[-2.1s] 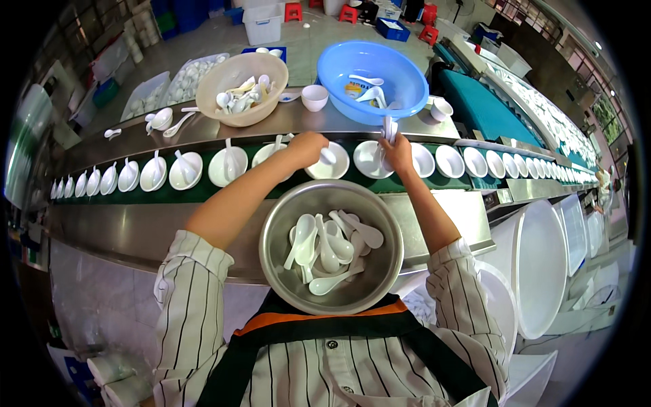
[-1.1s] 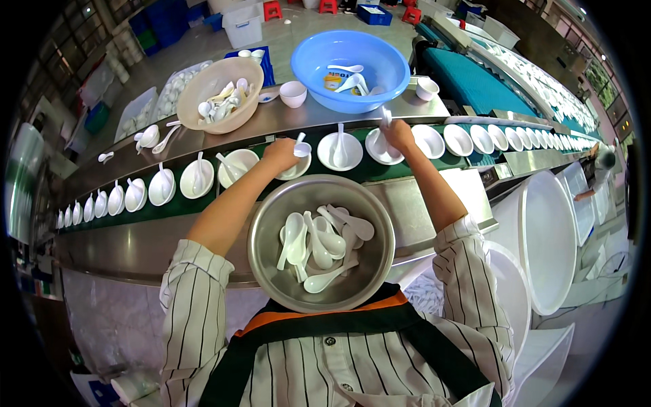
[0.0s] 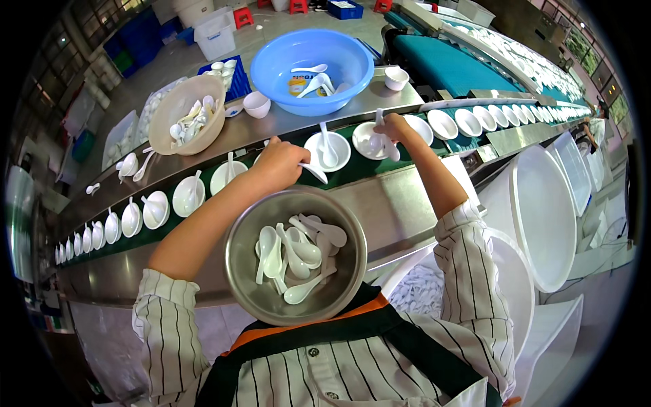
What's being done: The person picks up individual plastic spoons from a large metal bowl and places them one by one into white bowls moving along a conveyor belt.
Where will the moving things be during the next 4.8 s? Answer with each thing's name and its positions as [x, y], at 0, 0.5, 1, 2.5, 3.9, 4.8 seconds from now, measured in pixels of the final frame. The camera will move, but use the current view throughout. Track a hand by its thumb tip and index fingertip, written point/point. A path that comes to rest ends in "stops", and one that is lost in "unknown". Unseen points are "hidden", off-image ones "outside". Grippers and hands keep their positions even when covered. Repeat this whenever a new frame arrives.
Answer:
white plastic spoon: [315, 172] [343, 151] [302, 158] hidden hidden hidden
bunch of white spoons: hidden hidden hidden [319, 185] [306, 132] hidden
left hand: [296, 166]/[303, 165] [328, 142]/[329, 139] [306, 217]/[325, 201] [304, 182]/[304, 169] [309, 133]/[310, 136] [280, 271]/[290, 263]
right hand: [374, 129]/[381, 129] [380, 114]/[385, 114] [391, 126]/[393, 124] [303, 182]/[295, 169] [324, 127]/[328, 132] [321, 246]/[297, 233]

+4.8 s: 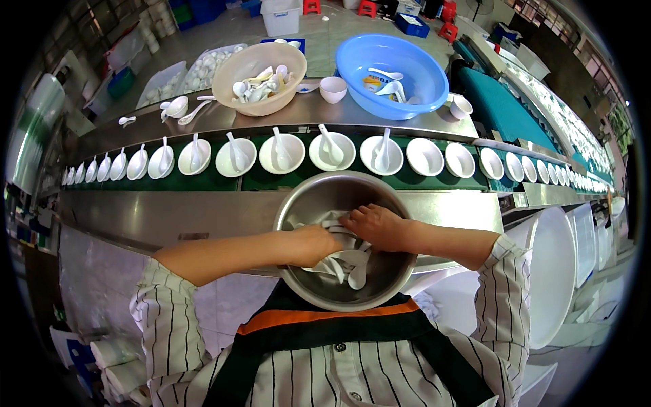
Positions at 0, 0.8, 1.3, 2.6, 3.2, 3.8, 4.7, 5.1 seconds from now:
white plastic spoon: hidden [398, 122] [438, 146] hidden hidden hidden hidden hidden
bunch of white spoons: [334, 260] [354, 255] [381, 215] [374, 147] [415, 144] hidden hidden hidden
white plastic spoon: hidden hidden hidden [437, 140] [455, 135] [445, 129] hidden hidden
white plastic spoon: hidden [325, 264] [325, 264] [325, 264] [325, 264] [325, 264] [347, 191] [387, 146]
white plastic spoon: hidden hidden [367, 255] [367, 255] [367, 255] [367, 255] [364, 258] [431, 159]
left hand: [318, 256]/[329, 250] [332, 257]/[333, 249] [370, 220]/[370, 211] [394, 151]/[390, 151] [429, 123]/[427, 137] [429, 129]/[422, 131] [364, 181]/[362, 185] [389, 131]/[387, 139]
right hand: [363, 240]/[344, 221] [392, 133]/[395, 135] [430, 147]/[442, 142] [449, 138]/[442, 137] [456, 127]/[454, 128] [441, 138]/[440, 134] [382, 247]/[374, 242] [437, 144]/[429, 145]

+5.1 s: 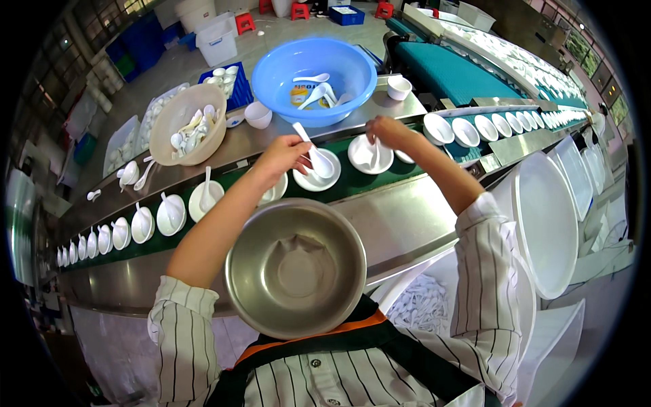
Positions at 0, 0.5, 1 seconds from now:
large metal bowl: [295, 269] [295, 269] [400, 277]
white plastic spoon: [316, 158] [334, 160] hidden
white plastic spoon: [374, 154] [366, 143] hidden
left hand: [313, 143]/[315, 150] [329, 168]/[322, 152] [337, 290]/[340, 268]
right hand: [378, 135]/[370, 138] [370, 149]/[374, 140] [438, 301]/[442, 288]

